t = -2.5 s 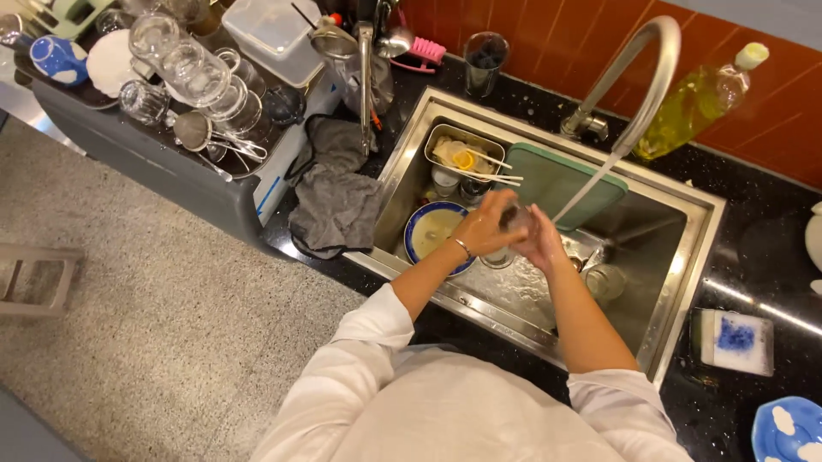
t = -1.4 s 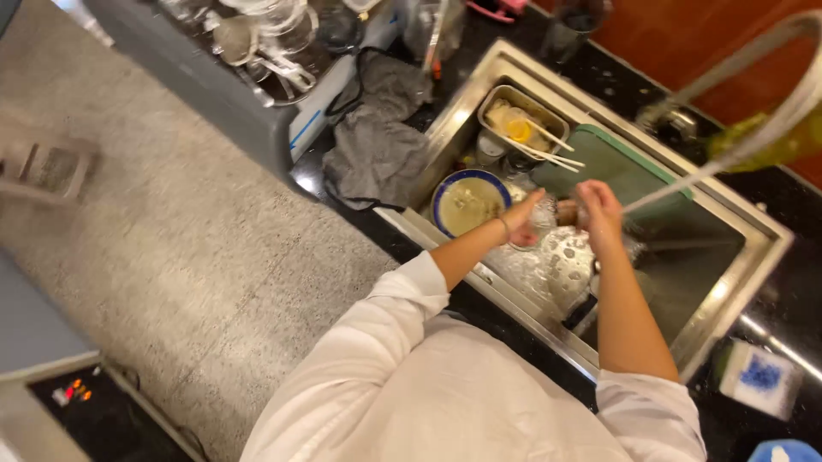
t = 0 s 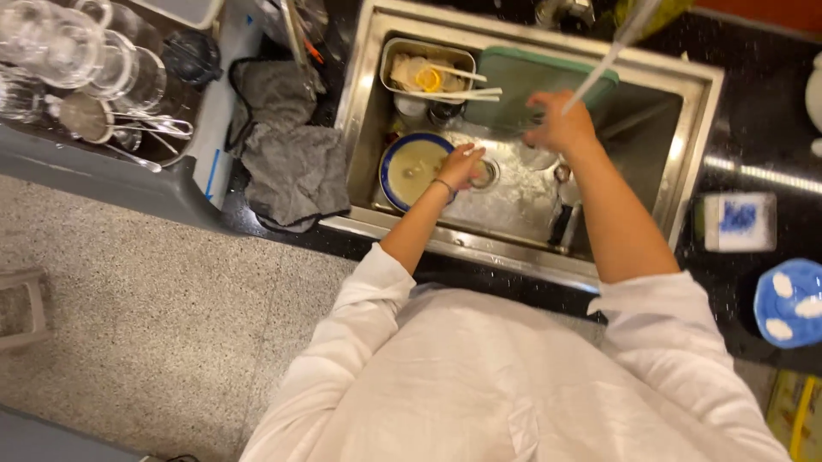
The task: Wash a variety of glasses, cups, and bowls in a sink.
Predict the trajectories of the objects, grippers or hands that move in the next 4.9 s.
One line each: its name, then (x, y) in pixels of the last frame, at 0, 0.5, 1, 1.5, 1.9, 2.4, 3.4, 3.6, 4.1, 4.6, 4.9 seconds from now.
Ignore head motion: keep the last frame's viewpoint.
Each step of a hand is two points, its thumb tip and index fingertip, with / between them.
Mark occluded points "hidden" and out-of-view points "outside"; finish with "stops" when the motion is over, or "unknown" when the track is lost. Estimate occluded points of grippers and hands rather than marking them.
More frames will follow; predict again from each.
clear textured glass with brown band: (538, 139) (528, 145) (503, 155) (459, 145) (485, 152) (517, 149) (550, 140) (551, 126) (540, 131) (513, 144) (508, 151)
left hand: (483, 149)/(474, 144) (537, 137)/(518, 116) (493, 125)/(501, 136) (467, 147)/(440, 139) (456, 141)/(467, 151) (494, 128)/(507, 144) (477, 140)/(483, 150) (481, 138)/(489, 152) (548, 115)/(524, 90) (513, 108)/(513, 116) (480, 139)/(483, 142)
right hand: (522, 141)/(535, 105) (552, 140)/(539, 141) (533, 132)/(525, 142) (536, 104)/(539, 98) (509, 110)/(507, 114) (526, 121)/(535, 125) (524, 145)/(537, 119) (524, 141)/(543, 117) (567, 126)/(552, 135) (553, 128)/(539, 131) (518, 107)/(522, 126)

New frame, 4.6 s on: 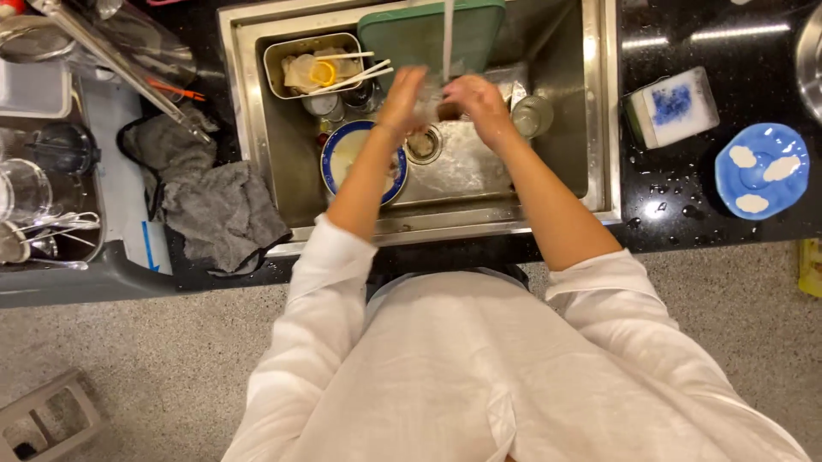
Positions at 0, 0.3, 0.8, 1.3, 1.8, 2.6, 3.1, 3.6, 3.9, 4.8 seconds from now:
clear textured glass with brown band: (438, 105) (438, 113) (451, 109) (463, 116) (392, 101) (428, 101) (424, 92) (436, 99) (435, 96) (459, 89)
left hand: (427, 68)/(433, 75) (407, 110)/(415, 111) (428, 105)/(430, 98) (434, 110)/(447, 122) (407, 113)/(370, 61) (401, 98)/(402, 101) (414, 96)/(397, 88) (403, 84)/(435, 100) (404, 81)/(435, 100) (440, 80)/(433, 79)
right hand: (468, 77)/(458, 84) (429, 66)/(443, 84) (446, 99)/(453, 93) (474, 106)/(482, 101) (462, 74)/(458, 92) (442, 76)/(441, 74) (424, 60)/(428, 67) (429, 66)/(437, 61) (433, 61)/(436, 47) (466, 62)/(470, 57)

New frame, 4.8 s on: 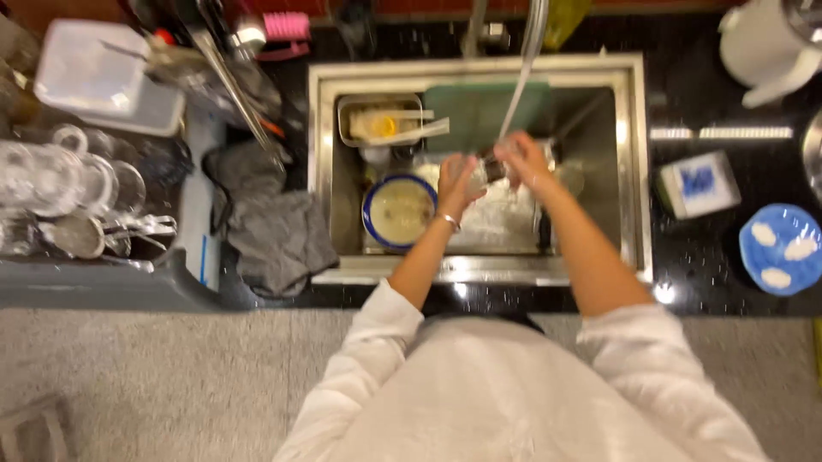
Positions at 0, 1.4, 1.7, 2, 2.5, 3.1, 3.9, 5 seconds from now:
clear textured glass with brown band: (487, 169) (465, 185) (479, 172) (520, 157) (472, 173) (510, 157) (502, 145) (473, 180)
left hand: (472, 161)/(463, 159) (435, 169)/(450, 169) (467, 157)/(461, 152) (522, 132)/(514, 125) (465, 180)/(455, 174) (446, 164)/(455, 174) (510, 142)/(499, 118) (444, 172)/(451, 182)
right hand: (496, 148)/(498, 144) (459, 159)/(467, 159) (492, 148)/(487, 160) (544, 152)/(524, 146) (467, 154)/(476, 145) (493, 167)/(503, 138) (523, 144)/(512, 150) (474, 172)/(485, 171)

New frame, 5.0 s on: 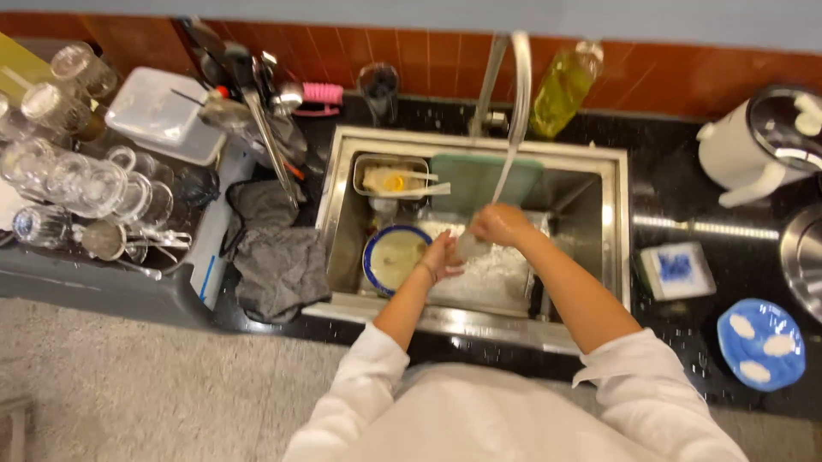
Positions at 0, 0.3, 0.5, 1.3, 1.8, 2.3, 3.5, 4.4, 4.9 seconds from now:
clear textured glass with brown band: (473, 240) (474, 237) (466, 220) (459, 213) (507, 229) (491, 231) (447, 202) (444, 201) (463, 239)
left hand: (449, 229)/(455, 239) (457, 225)/(472, 238) (455, 210)/(456, 210) (428, 197)/(435, 199) (493, 203)/(494, 202) (456, 232)/(469, 246) (462, 222)/(458, 175) (423, 196)/(416, 175) (480, 243)/(468, 215)
right hand: (474, 232)/(485, 233) (472, 223)/(478, 226) (490, 199)/(484, 215) (496, 184)/(481, 185) (530, 218)/(525, 213) (476, 229)/(485, 201) (556, 121)/(512, 124) (518, 279)/(519, 262) (547, 298)/(553, 281)

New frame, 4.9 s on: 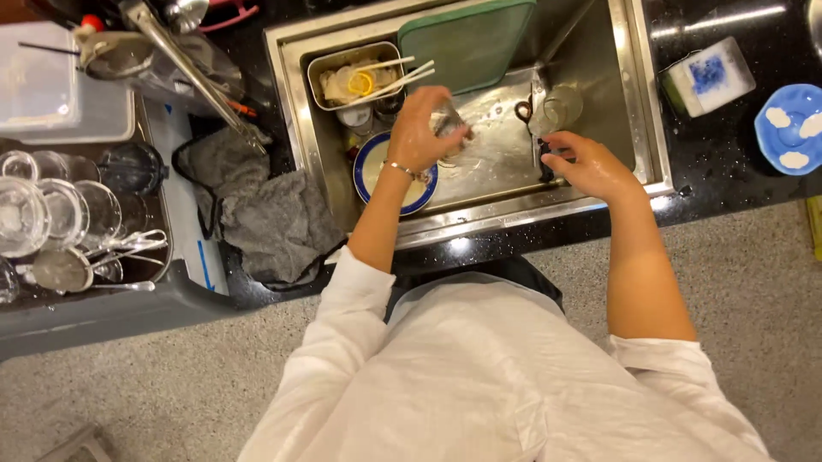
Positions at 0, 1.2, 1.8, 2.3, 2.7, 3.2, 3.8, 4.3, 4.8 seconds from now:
clear textured glass with brown band: (444, 126) (283, 236) outside outside outside outside outside outside outside
left hand: (464, 125)/(441, 97) (260, 286)/(275, 254) outside outside outside outside outside outside outside
right hand: (544, 164)/(545, 145) (410, 237)/(385, 206) (101, 393)/(129, 389) outside outside outside outside outside outside

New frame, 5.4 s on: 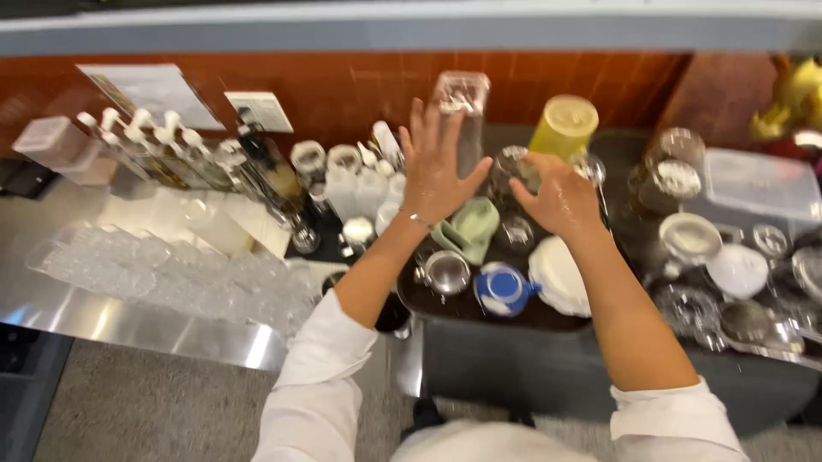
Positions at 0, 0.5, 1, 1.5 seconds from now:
left hand: (487, 166)/(462, 107) (485, 370)/(466, 345) outside outside
right hand: (514, 187)/(527, 159) (564, 345)/(560, 334) (390, 437)/(379, 418) (227, 428)/(225, 414)

